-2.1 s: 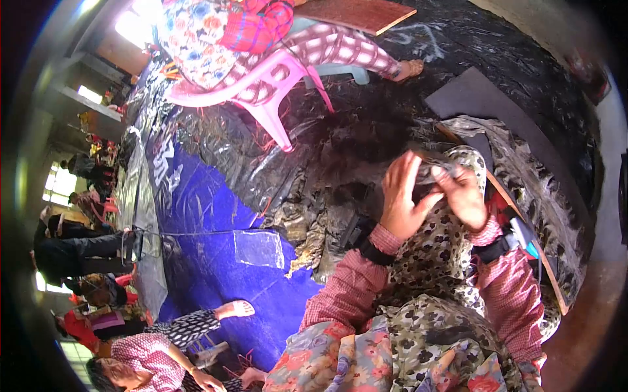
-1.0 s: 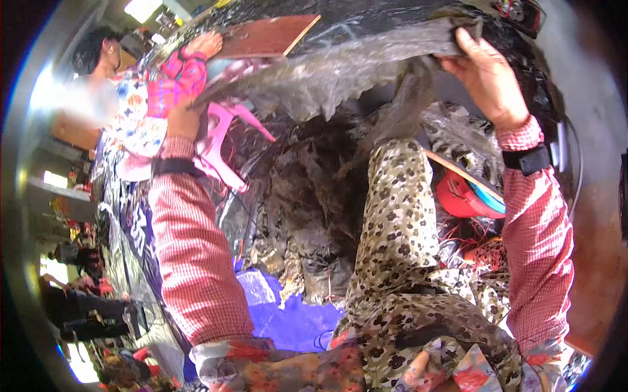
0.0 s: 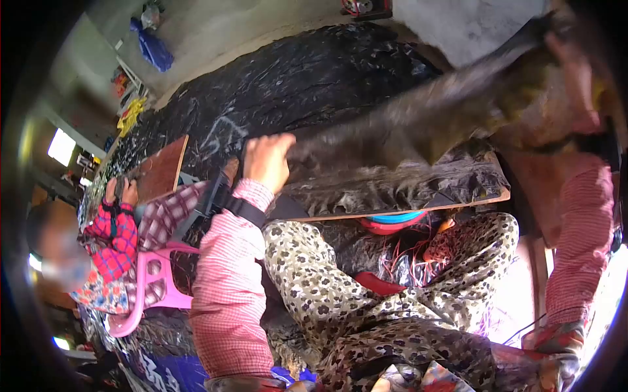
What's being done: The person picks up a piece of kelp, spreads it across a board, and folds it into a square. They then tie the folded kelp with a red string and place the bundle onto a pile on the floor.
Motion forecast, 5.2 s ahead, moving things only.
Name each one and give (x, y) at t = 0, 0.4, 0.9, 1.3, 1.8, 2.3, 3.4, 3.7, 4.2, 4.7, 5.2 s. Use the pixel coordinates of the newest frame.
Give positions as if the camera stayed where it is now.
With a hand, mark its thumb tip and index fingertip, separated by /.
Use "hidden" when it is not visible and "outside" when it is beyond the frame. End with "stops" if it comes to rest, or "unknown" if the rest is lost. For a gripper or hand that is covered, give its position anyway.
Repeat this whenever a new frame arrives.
long dark kelp strip: (422, 122) (373, 170) (359, 166) (363, 166) (364, 162) (381, 179) (372, 175) (367, 161) (374, 139) (377, 130) (377, 130)
left hand: (281, 153)/(289, 145) (272, 188)/(278, 177) (251, 165)/(262, 147) (248, 160)/(261, 143) (245, 157)/(258, 139) (264, 202)/(268, 182) (269, 194)/(273, 182) (264, 161)/(267, 156) (289, 151)/(286, 143) (206, 284)/(205, 276) (272, 318)/(270, 318)
right hand: (551, 48)/(552, 46) (449, 167)/(444, 152) (445, 160)/(438, 151) (446, 159)/(441, 154) (477, 139)/(472, 131) (471, 187)/(468, 176) (463, 162)/(458, 153) (463, 122)/(460, 116) (450, 137)/(448, 126) (456, 140)/(453, 132) (418, 228)/(414, 224)

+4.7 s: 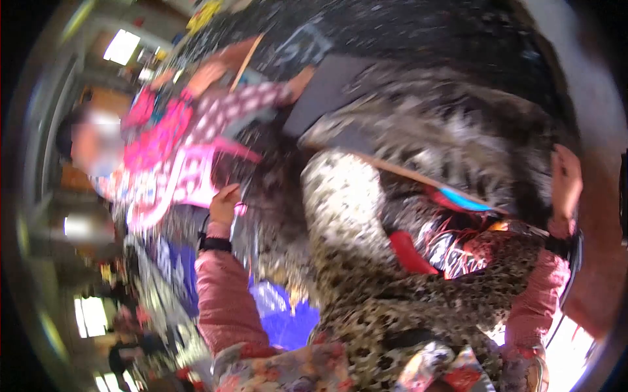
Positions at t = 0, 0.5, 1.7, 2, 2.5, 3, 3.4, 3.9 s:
long dark kelp strip: (461, 93) (461, 93) (461, 93) (461, 93) (461, 93) (461, 93) (461, 93) (475, 95)
ragged frilly kelp strip: hidden (299, 228) (165, 191) (154, 174) (266, 5) outside (465, 136) (455, 133)
left hand: (238, 194)/(240, 185) (295, 242)/(294, 240) (116, 182)/(114, 172) (104, 150)/(93, 143) unknown
right hand: (558, 158)/(559, 147) (482, 231)/(480, 223) (458, 234)/(458, 228) (459, 226)/(458, 221) (357, 185)/(386, 135) (572, 129)/(575, 105) (582, 202)/(583, 185) (523, 106)/(523, 94)

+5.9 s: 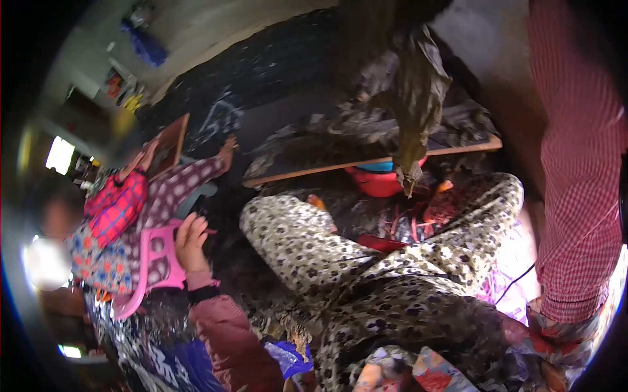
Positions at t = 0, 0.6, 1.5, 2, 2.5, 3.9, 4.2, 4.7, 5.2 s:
ragged frilly kelp strip: (368, 137) (368, 137) (387, 136) (365, 122) (376, 136) (360, 142) (363, 146) (376, 146) (369, 143)

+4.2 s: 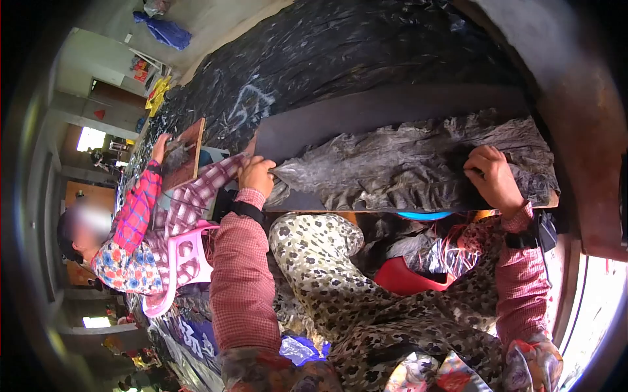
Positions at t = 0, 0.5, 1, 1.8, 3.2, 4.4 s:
ragged frilly kelp strip: (402, 165) (426, 165) (421, 162) (426, 151) (421, 159) (380, 164)
left hand: (269, 173)/(274, 164) (365, 197)/(371, 185) (388, 197)/(392, 190) (403, 169)/(409, 154) (312, 166)/(310, 155) (307, 153)/(306, 154)
right hand: (471, 176)/(470, 165) (479, 180)/(477, 174) (459, 186)/(454, 180) (422, 209)/(424, 200) (388, 219)/(379, 198) (338, 199)/(334, 194)

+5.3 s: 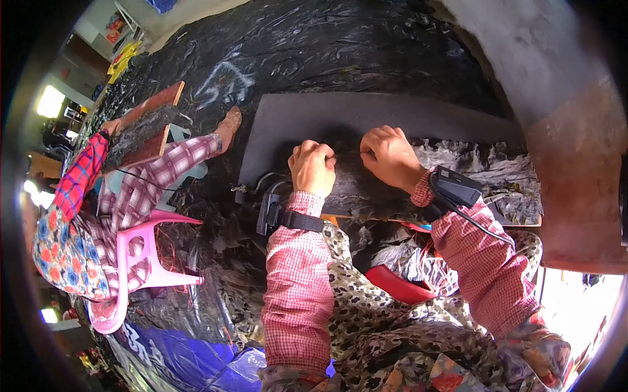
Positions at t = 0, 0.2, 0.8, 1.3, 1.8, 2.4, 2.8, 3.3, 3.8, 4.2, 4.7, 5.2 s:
ragged frilly kelp strip: (397, 194) (394, 191) (389, 186) (382, 182) (386, 194) (442, 174) (464, 174) (470, 183) (434, 182) (444, 183) (434, 177) (456, 184)
left hand: (330, 160)/(328, 152) (328, 156)/(328, 151) (327, 153)/(328, 148) (325, 153)/(325, 147) (360, 178)/(355, 152) (365, 183)/(358, 152) (357, 182)/(350, 160) (368, 196)/(364, 176) (366, 199)/(366, 181) (377, 239)/(383, 217) (372, 235)/(375, 220) (322, 188)/(329, 180)
right hand: (365, 157)/(365, 151) (359, 160)/(359, 148) (354, 156)/(349, 143) (355, 143)/(355, 135) (371, 161)/(368, 149) (522, 179)/(523, 175) (532, 199)/(535, 186) (555, 189)/(557, 183) (536, 187)/(536, 180) (542, 186)/(542, 179) (535, 185)/(536, 176) (534, 190)/(532, 189)

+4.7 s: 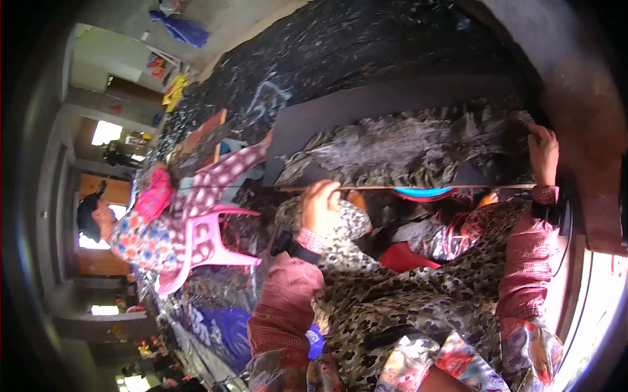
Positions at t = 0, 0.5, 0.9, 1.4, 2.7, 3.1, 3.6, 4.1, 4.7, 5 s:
ragged frilly kelp strip: (412, 147) (423, 148) (433, 139) (458, 137) (469, 140) (490, 136) (472, 129) (447, 141) (428, 139) (394, 142)
left hand: (335, 197)/(335, 185) (312, 168)/(316, 162) (373, 171)/(378, 162) (437, 169)/(439, 166) (458, 116)/(454, 113) (476, 152)/(484, 141) (471, 156)/(480, 139) (429, 177)/(431, 171) (438, 176)/(439, 167) (441, 129)/(440, 125)
right hand: (533, 137)/(533, 125) (536, 144)/(534, 143) (538, 149)/(534, 143) (513, 175)/(512, 169) (483, 177)/(483, 172) (527, 158)/(528, 149) (507, 163)/(508, 149) (470, 171)/(468, 164) (456, 166)/(456, 158) (458, 170)/(456, 162)

